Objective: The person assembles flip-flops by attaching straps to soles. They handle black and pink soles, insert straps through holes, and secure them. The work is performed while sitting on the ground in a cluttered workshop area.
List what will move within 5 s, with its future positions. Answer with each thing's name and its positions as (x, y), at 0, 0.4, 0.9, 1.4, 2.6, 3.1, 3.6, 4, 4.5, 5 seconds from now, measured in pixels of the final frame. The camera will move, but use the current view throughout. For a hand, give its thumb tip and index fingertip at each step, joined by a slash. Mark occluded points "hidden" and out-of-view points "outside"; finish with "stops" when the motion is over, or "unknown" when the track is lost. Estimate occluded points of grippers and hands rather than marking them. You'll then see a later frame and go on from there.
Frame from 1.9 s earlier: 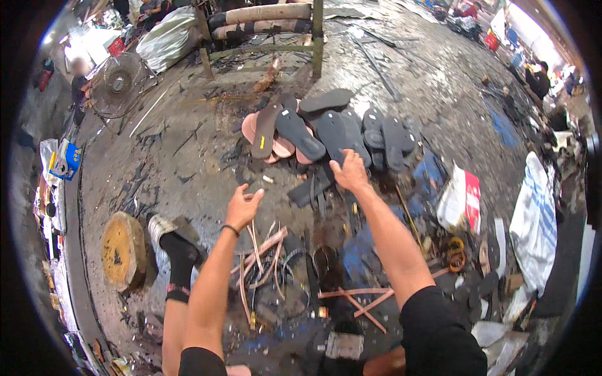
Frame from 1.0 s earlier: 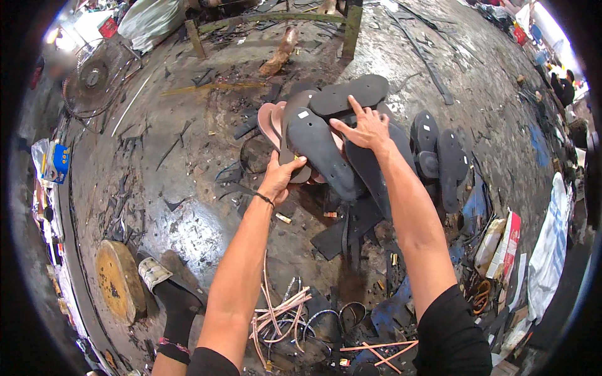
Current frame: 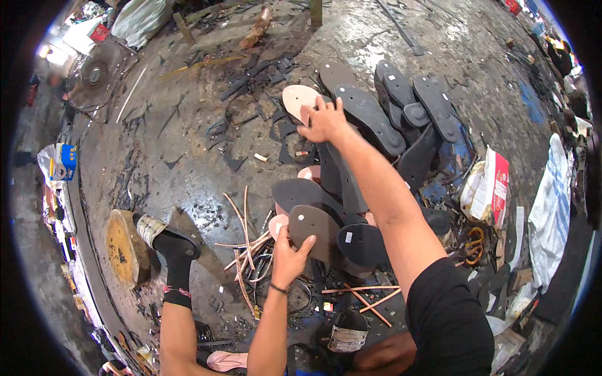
brown flip-flop sole: (316, 234) (307, 255) (285, 262) (290, 342) (292, 363) (292, 363) (292, 363) (292, 363) (292, 363) (291, 349)
brown flip-flop sole: (338, 80) (337, 89) (263, 99) (301, 313) stops
gold strap: hidden hidden hidden hidden (347, 292) (296, 328) (288, 375) (270, 375) outside (286, 365)
gold strap: hidden hidden hidden hidden (353, 361) outside stops
pale pink sole: (303, 103) (287, 131) stops
dark grey sole: (330, 164) (319, 178) stops
left hand: (313, 237)/(298, 226) (303, 259)/(293, 253) (268, 266)/(256, 252) (277, 322)/(260, 308) (310, 318)/(309, 306) (286, 333)/(288, 308) outside/(272, 361) outside/(202, 374) outside/(254, 364) (277, 331)/(253, 315)
right hand: (302, 129)/(307, 106) (327, 91)/(363, 73) (262, 132)/(296, 65) (435, 231)/(436, 225) (383, 311)/(384, 302) (333, 345)/(332, 338) outside/(304, 375) (353, 357)/(350, 347) outside (289, 371)/(286, 363)

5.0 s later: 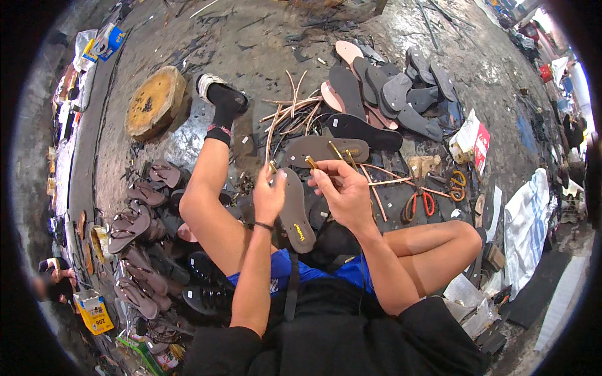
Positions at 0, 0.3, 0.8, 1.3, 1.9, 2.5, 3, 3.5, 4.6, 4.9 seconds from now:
brown flip-flop sole: (293, 211) (294, 202) (283, 226) (290, 235) (294, 233) (307, 213) (274, 175) (285, 168) (301, 178) (293, 174)
gold strap: (315, 167) (321, 174) (332, 226) (330, 231) (332, 236) (359, 212) (288, 142) (315, 148) (303, 136) (310, 136)
left hand: (292, 178)/(271, 164) (295, 191)/(277, 176) (286, 233)/(275, 215) (289, 241)/(286, 225) (292, 244)/(292, 228) (311, 248)/(295, 234) (288, 217)/(278, 199) (307, 225)/(292, 206) (297, 222)/(294, 200) (297, 221)/(290, 198)
right hand: (316, 175)/(314, 169) (322, 181)/(319, 170) (300, 223)/(305, 216) (298, 226)/(302, 220) (308, 236)/(305, 228) (334, 205)/(335, 200) (326, 224)/(326, 217) (319, 215)/(325, 206) (322, 212)/(315, 211) (314, 215)/(305, 208)

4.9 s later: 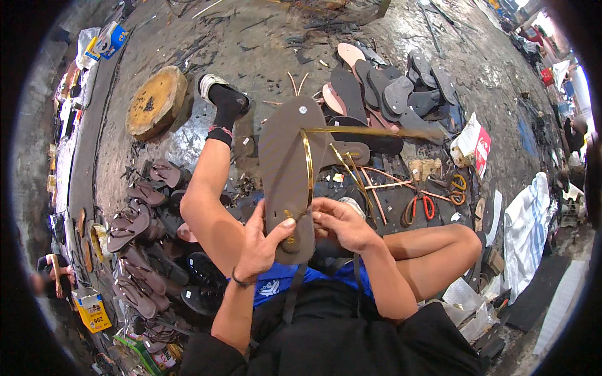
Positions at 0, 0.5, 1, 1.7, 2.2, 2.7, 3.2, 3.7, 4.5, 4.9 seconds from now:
brown flip-flop sole: (292, 177) (255, 216) (282, 253) (272, 242) (320, 239) (184, 280) (196, 274) stops
brown flip-flop sole: (340, 154) (340, 154) (340, 154) (340, 154) (340, 154) (330, 155) (244, 242) (232, 283) stops
gold strap: (309, 139) (299, 228) (304, 287) (288, 243) (328, 208) (176, 271) (183, 268) (194, 264) stops
gold strap: (353, 171) (353, 171) (353, 171) (353, 171) (353, 171) (353, 171) (353, 171) (278, 174) (279, 205) (288, 190)
left hand: (295, 224)/(288, 200) (220, 228)/(213, 211) (285, 261)/(278, 231) (263, 242)/(255, 217) (296, 267)/(303, 260) (188, 296)/(159, 288) (196, 227)/(189, 215) (251, 186)/(232, 166) (243, 178)/(234, 156) (275, 187)/(267, 167)
right hand: (313, 218)/(303, 211) (355, 193)/(353, 182) (302, 249)/(304, 242) (304, 245)/(313, 212) (331, 193)/(326, 185) (310, 163)/(312, 134) (301, 169)/(310, 155) (292, 186)/(288, 182) (320, 201)/(319, 191) (296, 212)/(293, 200)

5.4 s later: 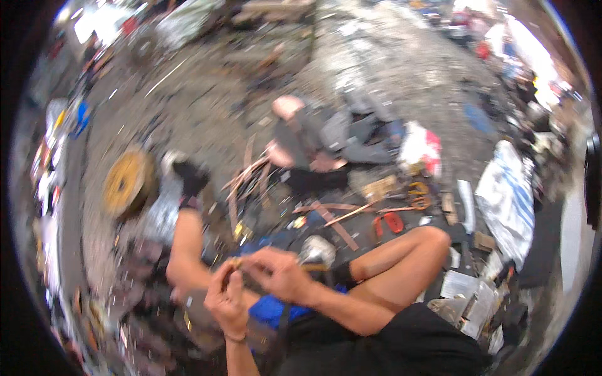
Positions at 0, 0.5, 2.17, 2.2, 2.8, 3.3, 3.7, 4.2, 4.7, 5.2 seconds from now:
brown flip-flop sole: (211, 313) (219, 312) (252, 313) (254, 310) (243, 281) (209, 243) (212, 237) (240, 239) (242, 299) (246, 302)
gold strap: (246, 263) (260, 293) (295, 306) (295, 304) (282, 267) (249, 214) (249, 224) (277, 234) (281, 320) (277, 310)
left hand: (237, 275)/(227, 263) (232, 313)/(212, 298) (268, 322)/(258, 314) (275, 323)/(264, 317) (246, 319)/(240, 304) (245, 269)/(236, 255) (251, 274)/(240, 260) (254, 278)/(244, 264) (246, 297)/(241, 292) (260, 310)/(254, 300)
right hand: (248, 268)/(245, 259) (243, 300)/(245, 294) (279, 310)/(276, 302) (284, 311)/(281, 303) (307, 243)/(309, 239) (272, 264)/(274, 261) (268, 269)/(273, 265) (280, 256)/(282, 232) (273, 288)/(271, 283) (274, 305)/(277, 300)

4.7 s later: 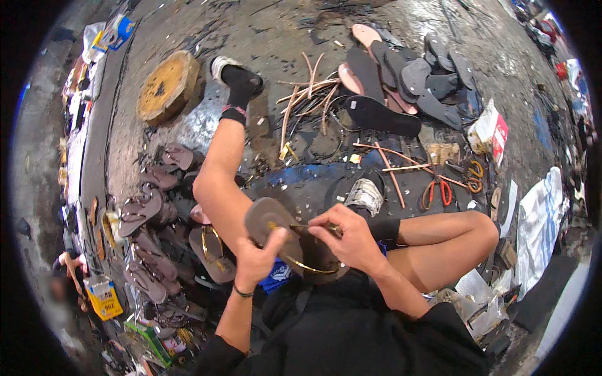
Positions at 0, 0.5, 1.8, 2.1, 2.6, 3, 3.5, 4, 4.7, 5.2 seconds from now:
brown flip-flop sole: (290, 243) (295, 245) (337, 220) (288, 215) hidden hidden hidden hidden hidden hidden
black sole with white label: (380, 116) (380, 116) (380, 116) (380, 116) (277, 178) (260, 231) (271, 209) (288, 226) (295, 228) (304, 230)
gold strap: (315, 268) (315, 255) (345, 194) (289, 187) hidden hidden hidden hidden hidden hidden
black glitter strap: hidden hidden hidden hidden hidden (311, 124) (299, 202) (317, 225) (317, 227) (321, 232)
left hand: (281, 231)/(276, 223) (294, 250)/(290, 236) (312, 250)/(322, 243) (288, 235)/(268, 208) (237, 218)/(213, 200) (249, 226)/(233, 215) (277, 209)/(263, 201) (293, 235)/(283, 217) (301, 236)/(293, 215) (304, 240)/(301, 217)
right hand: (315, 227)/(315, 221) (311, 247)/(316, 243) (329, 180)/(334, 168) (290, 176)/(295, 150) (282, 176)/(284, 166) (300, 139)/(297, 134) (287, 208)/(287, 195) (303, 228)/(313, 221) (317, 237)/(319, 225) (320, 239)/(317, 223)

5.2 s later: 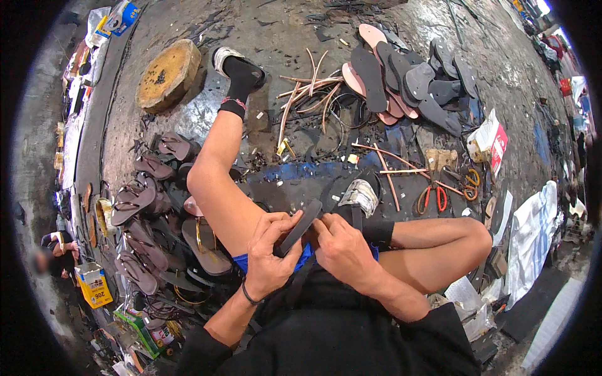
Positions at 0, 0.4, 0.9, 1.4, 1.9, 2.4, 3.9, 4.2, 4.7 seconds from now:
black sole with white label: (300, 228) (326, 262) (300, 228) (310, 222) (312, 201) (273, 165) (279, 159) (281, 169) (286, 171)
black glitter strap: (317, 231) (329, 256) (328, 253) (302, 193) (312, 163) (277, 123) (294, 121) (284, 117) (302, 156)
left hand: (299, 239)/(298, 216) (330, 279)/(324, 270) (295, 224)/(284, 191) (247, 209)/(251, 204) (286, 237)/(285, 232) (285, 203)/(281, 185) (295, 207)/(292, 188) (286, 209)/(286, 188) (278, 215)/(268, 183)
right hand: (316, 238)/(313, 222) (345, 280)/(342, 263) (322, 233)/(318, 241) (318, 197)/(321, 192) (322, 163)/(322, 160) (322, 195)/(322, 185) (313, 205)/(316, 197) (324, 185)/(316, 181) (331, 177)/(341, 148)

